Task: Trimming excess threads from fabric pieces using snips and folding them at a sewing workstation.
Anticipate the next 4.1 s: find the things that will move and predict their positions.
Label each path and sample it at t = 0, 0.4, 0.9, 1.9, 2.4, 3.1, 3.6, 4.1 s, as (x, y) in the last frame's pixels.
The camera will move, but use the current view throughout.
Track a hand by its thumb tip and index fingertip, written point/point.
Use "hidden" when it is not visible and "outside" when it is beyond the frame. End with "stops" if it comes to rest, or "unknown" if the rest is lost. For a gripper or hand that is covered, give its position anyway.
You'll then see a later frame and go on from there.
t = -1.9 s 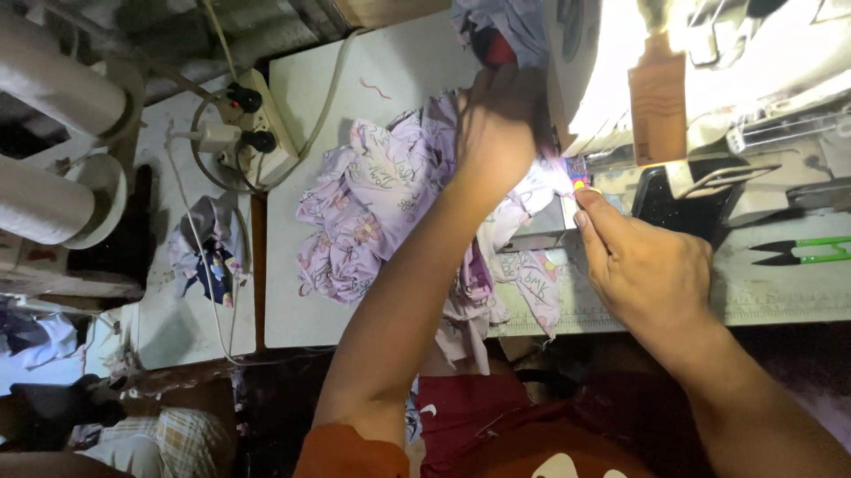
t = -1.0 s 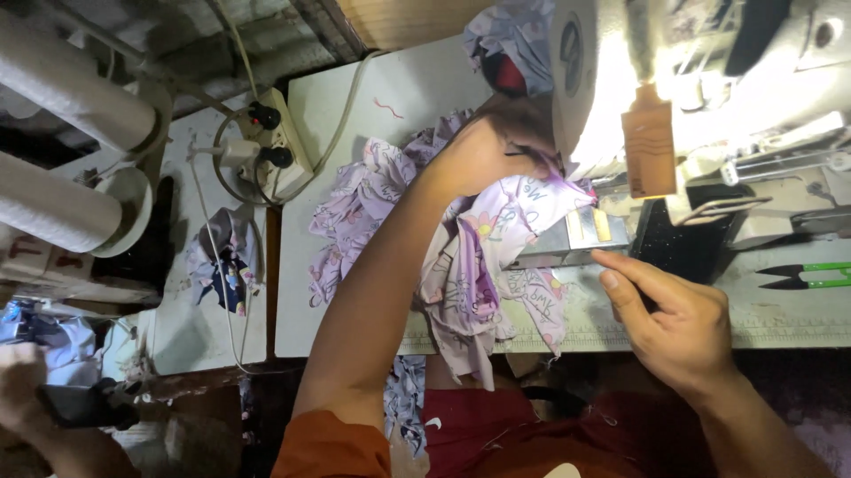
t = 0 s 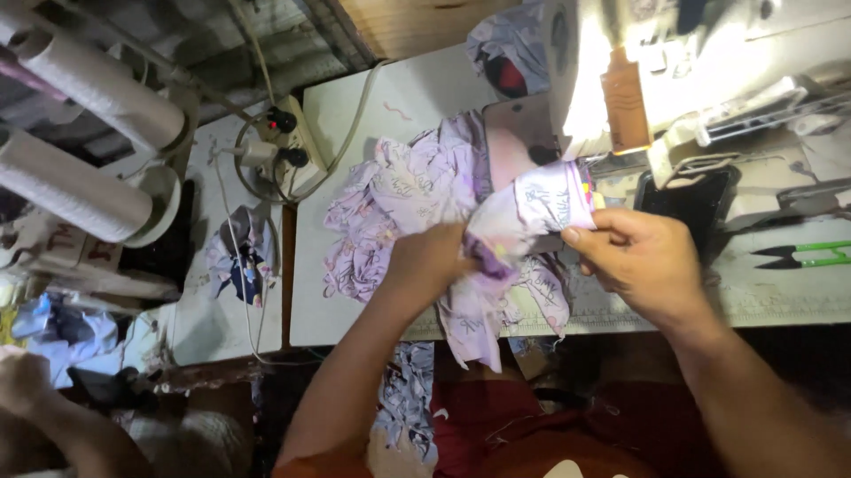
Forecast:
lilac printed garment: (499, 239) (517, 220) (529, 234) (513, 205) (505, 219) (503, 233) stops
left hand: (496, 267)/(474, 255) (531, 228)/(548, 217) (580, 200)/(584, 206) (593, 214)/(593, 212) (573, 191)/(567, 189) (589, 223)/(609, 217) (577, 209)/(574, 201) (574, 215)/(570, 210)
right hand: (569, 233)/(567, 240) (584, 243)/(588, 283) (586, 244)/(579, 245) (593, 231)/(586, 220) (586, 220)/(579, 220) (590, 256)/(584, 252) (591, 253)/(583, 257) (585, 247)/(579, 240)

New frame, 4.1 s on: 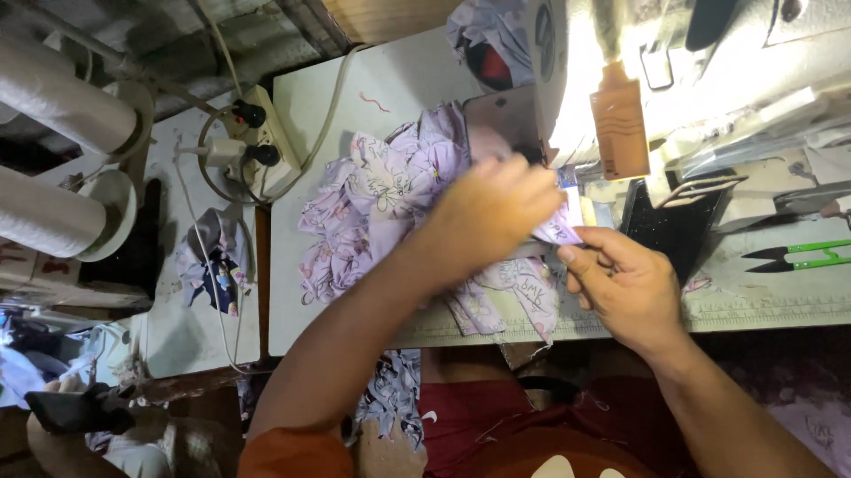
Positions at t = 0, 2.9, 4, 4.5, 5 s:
lilac printed garment: (485, 232) (412, 225) (419, 245) (425, 254) (425, 251)
green-handled thread snips: (800, 256) (779, 224) (598, 270) (576, 289) hidden
left hand: (556, 217)/(553, 211) (523, 249)/(494, 226) (479, 291)/(475, 296) (494, 288)/(496, 288) (463, 274)/(481, 251)
right hand: (568, 250)/(562, 242) (756, 257)/(770, 244) (557, 273)/(560, 286) (540, 298)/(554, 278) (687, 270)/(670, 295)

